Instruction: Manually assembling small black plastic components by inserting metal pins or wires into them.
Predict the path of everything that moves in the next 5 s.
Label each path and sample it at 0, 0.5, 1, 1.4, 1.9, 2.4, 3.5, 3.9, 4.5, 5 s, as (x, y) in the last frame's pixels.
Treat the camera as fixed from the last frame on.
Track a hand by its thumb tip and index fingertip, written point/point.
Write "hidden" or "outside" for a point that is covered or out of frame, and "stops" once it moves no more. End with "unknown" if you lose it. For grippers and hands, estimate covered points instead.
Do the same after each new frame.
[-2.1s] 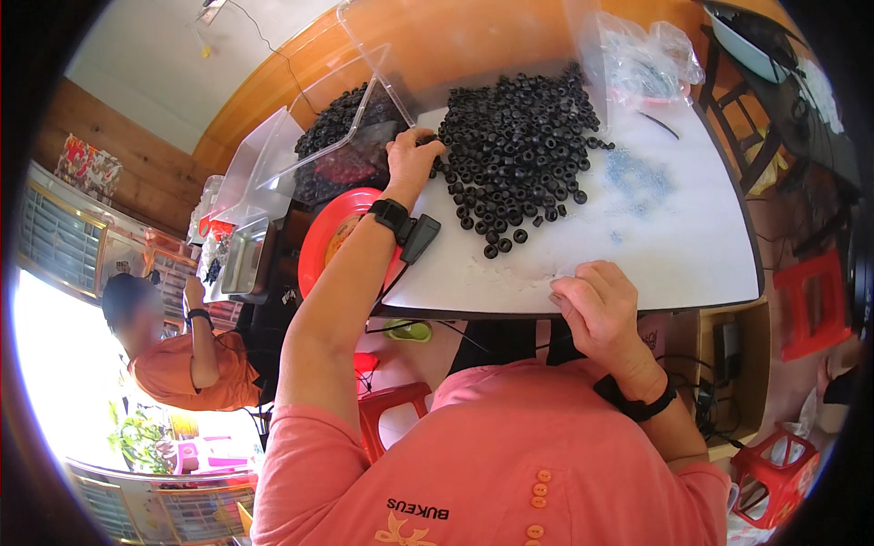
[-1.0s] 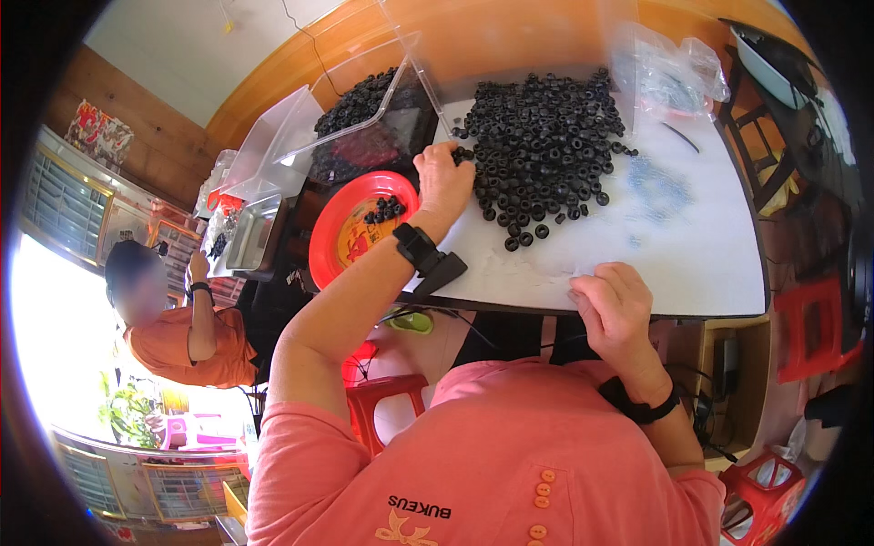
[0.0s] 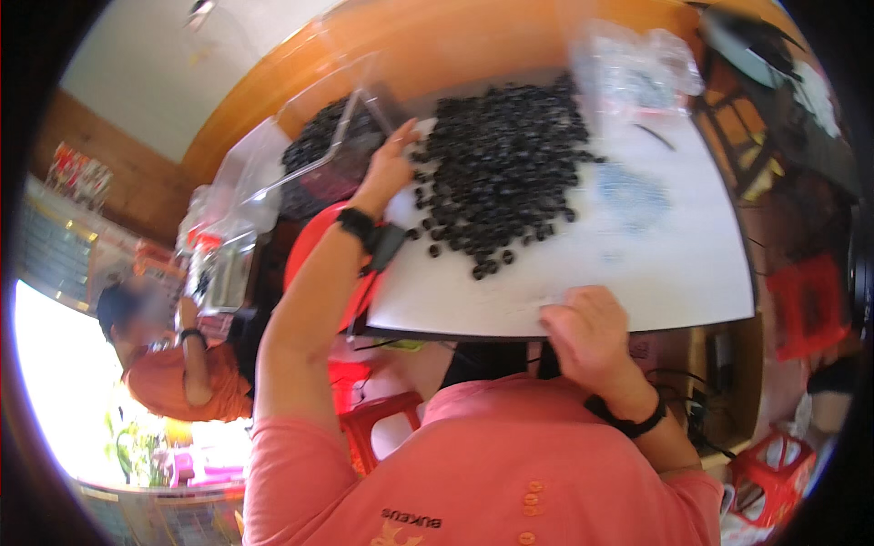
left hand: (401, 174)/(411, 126) (389, 170)/(396, 147) (388, 171)/(386, 163) (390, 170)/(382, 170) (417, 178)/(410, 184) (376, 180)/(383, 170) (384, 210)/(381, 187) (363, 278)/(354, 256) (348, 225)/(348, 206) (349, 219)/(355, 206)
right hand: (548, 324)/(550, 316) (530, 327)/(532, 312) (527, 322)/(528, 308) (526, 318)/(529, 311) (537, 323)/(539, 313) (553, 316)/(550, 309) (554, 317)/(551, 309) (551, 314)/(548, 307) (554, 313)/(552, 307) (542, 321)/(543, 313)

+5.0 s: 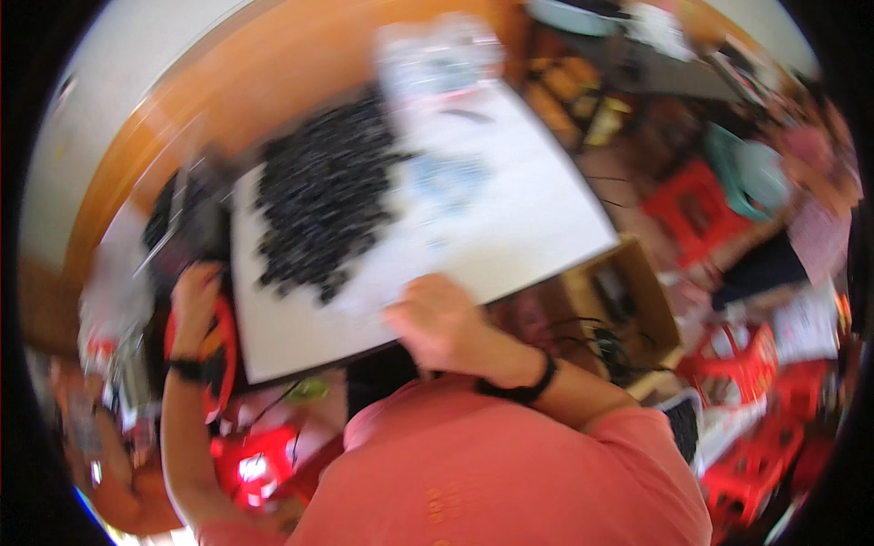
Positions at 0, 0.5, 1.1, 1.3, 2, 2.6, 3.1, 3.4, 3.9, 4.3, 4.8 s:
left hand: (213, 282)/(215, 269) (217, 287)/(217, 273) (219, 292)/(220, 275) (226, 292)/(224, 284) (236, 288)/(235, 280) (239, 254)/(234, 231) (222, 307)/(214, 288) (224, 302)/(222, 283) (221, 286)/(219, 282) (232, 249)/(232, 244) (253, 252)/(254, 224)

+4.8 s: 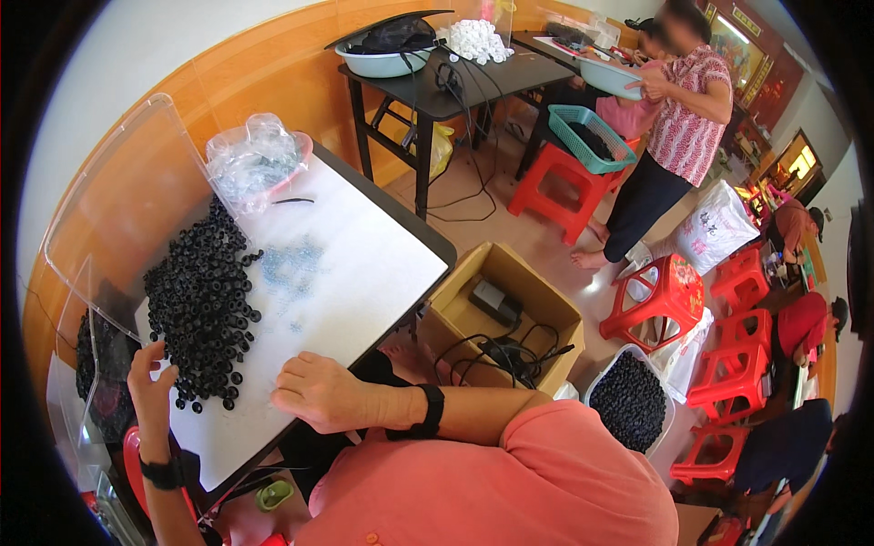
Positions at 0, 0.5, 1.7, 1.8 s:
left hand: (168, 375)/(159, 349) (127, 456)/(106, 452) (185, 510)/(175, 513) (186, 512)/(176, 514)
right hand: (290, 407)/(285, 401) (292, 406)/(289, 402) (314, 391)/(302, 390) (313, 391)/(301, 391)

